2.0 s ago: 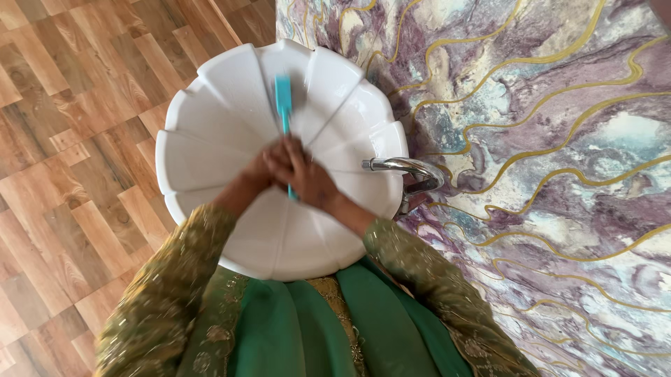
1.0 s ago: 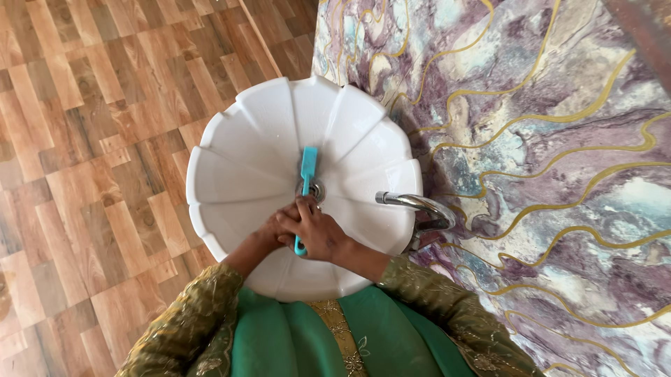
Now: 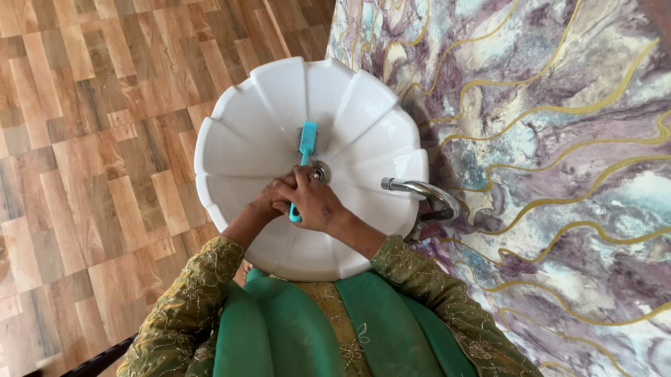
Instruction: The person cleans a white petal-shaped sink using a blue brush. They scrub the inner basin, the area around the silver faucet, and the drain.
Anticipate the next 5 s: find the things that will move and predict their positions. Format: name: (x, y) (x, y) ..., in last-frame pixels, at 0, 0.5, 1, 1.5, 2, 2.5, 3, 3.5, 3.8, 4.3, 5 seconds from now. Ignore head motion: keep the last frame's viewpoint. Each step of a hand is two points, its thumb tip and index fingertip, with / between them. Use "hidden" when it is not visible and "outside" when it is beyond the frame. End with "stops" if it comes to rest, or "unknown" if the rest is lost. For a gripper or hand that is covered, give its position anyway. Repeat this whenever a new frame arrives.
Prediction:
blue scrub brush: (304, 164) (300, 161) (300, 162) (280, 143) (309, 176) (286, 190) (279, 189) (314, 194) (319, 188) (337, 176) (337, 200)
left hand: (305, 203)/(314, 186) (304, 199)/(312, 185) (305, 200)/(313, 185) (291, 183)/(303, 164) (293, 205)/(304, 187) (288, 224)/(299, 203) (292, 236)/(298, 221) (333, 220)/(334, 204) (328, 222)/(328, 201) (337, 215)/(345, 199) (333, 241)/(344, 224)
right hand: (276, 207)/(274, 180) (276, 207)/(273, 178) (278, 208)/(273, 179) (272, 190)/(263, 160) (273, 207)/(277, 181) (263, 238)/(259, 200) (277, 231)/(264, 199) (318, 227)/(307, 189) (308, 230)/(303, 199) (315, 211)/(316, 182) (321, 238)/(312, 213)

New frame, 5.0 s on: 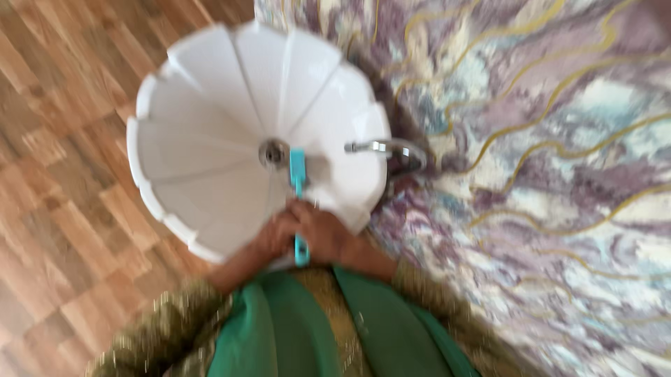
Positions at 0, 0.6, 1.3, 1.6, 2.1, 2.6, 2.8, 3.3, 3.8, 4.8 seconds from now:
blue scrub brush: (300, 198) (278, 184) (269, 189) (240, 180) (226, 196) (226, 169) (242, 204) (271, 192) (313, 195) (317, 195)
left hand: (305, 238)/(313, 219) (292, 217)/(302, 199) (295, 212)/(295, 194) (265, 210)/(266, 189) (254, 227)/(258, 211) (251, 196)/(250, 179) (272, 213)/(264, 201) (285, 186)/(275, 180) (311, 196)/(312, 193) (302, 210)/(309, 183)
right hand: (291, 241)/(277, 218) (283, 229)/(268, 203) (290, 232)/(274, 199) (266, 228)/(236, 201) (252, 255)/(229, 212) (256, 237)/(233, 205) (279, 247)/(251, 204) (294, 220)/(277, 180) (296, 205)/(290, 195) (259, 208)/(277, 186)

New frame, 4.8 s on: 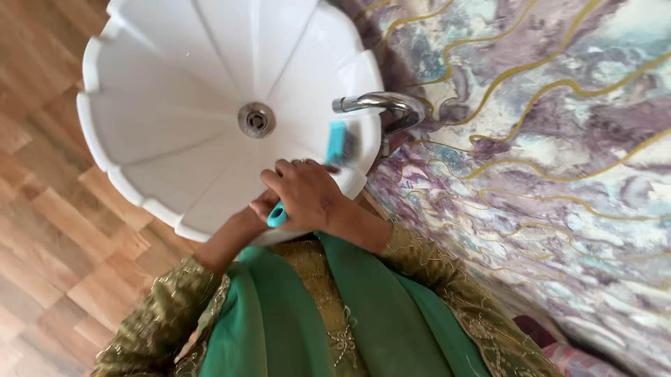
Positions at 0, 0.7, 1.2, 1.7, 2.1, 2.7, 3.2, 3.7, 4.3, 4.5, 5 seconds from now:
blue scrub brush: (317, 176) (291, 133) (266, 117) (251, 112) (267, 110) (300, 76) (323, 97) (332, 97) (312, 172) (323, 158) (298, 157)
left hand: (300, 192)/(304, 162) (280, 170)/(299, 139) (273, 175)/(287, 145) (237, 154)/(264, 132) (217, 127)/(242, 114) (268, 108)/(285, 100) (289, 121)/(309, 112) (300, 140)/(318, 133) (277, 202)/(302, 195) (292, 192)/(315, 183) (268, 195)/(285, 191)
right hand: (257, 201)/(273, 173) (229, 153)/(247, 129) (238, 166)/(236, 130) (203, 155)/(210, 119) (218, 144)/(230, 109) (238, 94)/(259, 66) (252, 98)/(278, 78) (266, 109)/(292, 88) (255, 185)/(269, 157) (255, 168)/(275, 142) (214, 164)/(237, 146)

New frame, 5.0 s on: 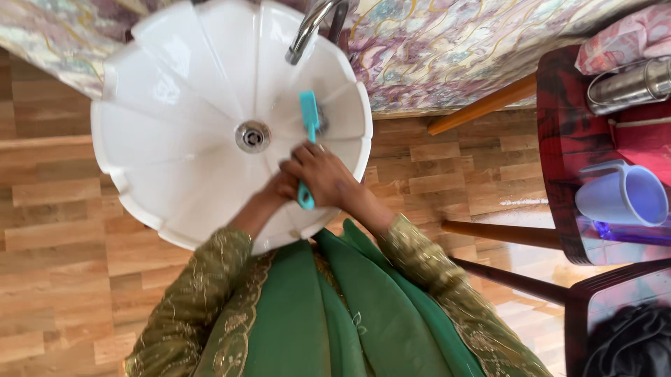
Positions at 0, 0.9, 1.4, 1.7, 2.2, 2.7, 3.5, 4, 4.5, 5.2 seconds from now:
blue scrub brush: (311, 145) (250, 244) (198, 180) (202, 177) (184, 140) (194, 162) (244, 238) (258, 237) (264, 190) (284, 190)
left hand: (316, 197)/(321, 184) (284, 263)/(283, 235) (240, 214)/(239, 204) (246, 213)/(249, 197) (234, 196)/(237, 168) (246, 207)/(245, 193) (275, 255)/(278, 227) (285, 253)/(282, 223) (289, 200)/(287, 177) (300, 195)/(299, 179)
right hand: (282, 192)/(282, 166) (255, 290)/(239, 262) (207, 223)/(187, 192) (195, 208)/(179, 178) (186, 196)/(170, 171) (225, 212)/(206, 189) (239, 283)/(215, 254) (221, 286)/(216, 270) (242, 210)/(238, 198) (254, 210)/(251, 203)

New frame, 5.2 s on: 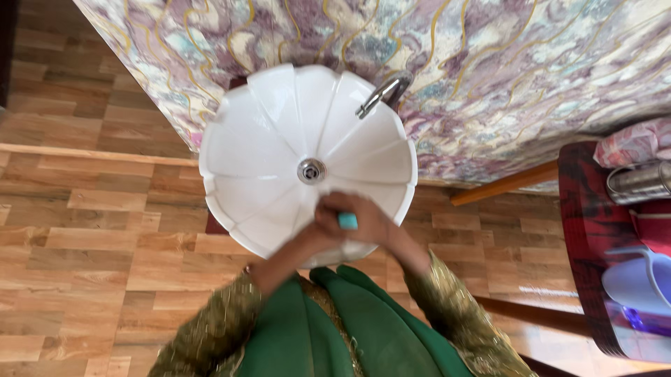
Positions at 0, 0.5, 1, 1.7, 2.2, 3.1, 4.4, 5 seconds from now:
blue scrub brush: (339, 217) (341, 219) (324, 238) (285, 207) (274, 212) (279, 168) (305, 125) (319, 141)
left hand: (345, 228)/(345, 215) (347, 238)/(348, 222) (338, 261)/(343, 244) (308, 234)/(301, 230) (297, 242)/(298, 228) (283, 201)/(290, 192) (306, 165)/(312, 153) (321, 173)/(325, 162)
right hand: (324, 221)/(322, 215) (320, 233)/(323, 225) (309, 253)/(309, 239) (290, 216)/(284, 190) (272, 223)/(268, 197) (254, 183)/(260, 160) (289, 165)/(289, 143) (305, 175)/(307, 147)

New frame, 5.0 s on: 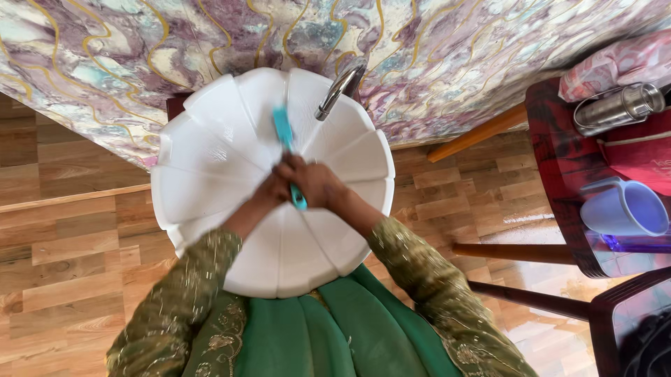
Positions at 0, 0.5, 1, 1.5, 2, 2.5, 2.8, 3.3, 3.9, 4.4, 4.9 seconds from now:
blue scrub brush: (289, 154) (328, 187) (356, 190) (344, 179) (319, 218) (302, 227) (321, 280) (299, 281) (283, 238) (269, 226) (233, 218)
left hand: (299, 185)/(300, 171) (339, 213)/(341, 197) (357, 218)/(358, 192) (346, 207)/(345, 188) (338, 233)/(334, 213) (350, 251)/(341, 237) (354, 280)/(348, 264) (336, 282)/(334, 266) (310, 259)/(307, 240) (286, 247)/(286, 228) (259, 238)/(257, 214)
right hand: (283, 199)/(278, 168) (330, 227)/(311, 202) (346, 230)/(331, 208) (334, 211)/(321, 200) (322, 272)/(313, 249) (324, 270)/(307, 248) (345, 305)/(323, 286) (334, 307)/(309, 287) (286, 277)/(275, 254) (257, 259)/(253, 239) (218, 258)/(213, 238)

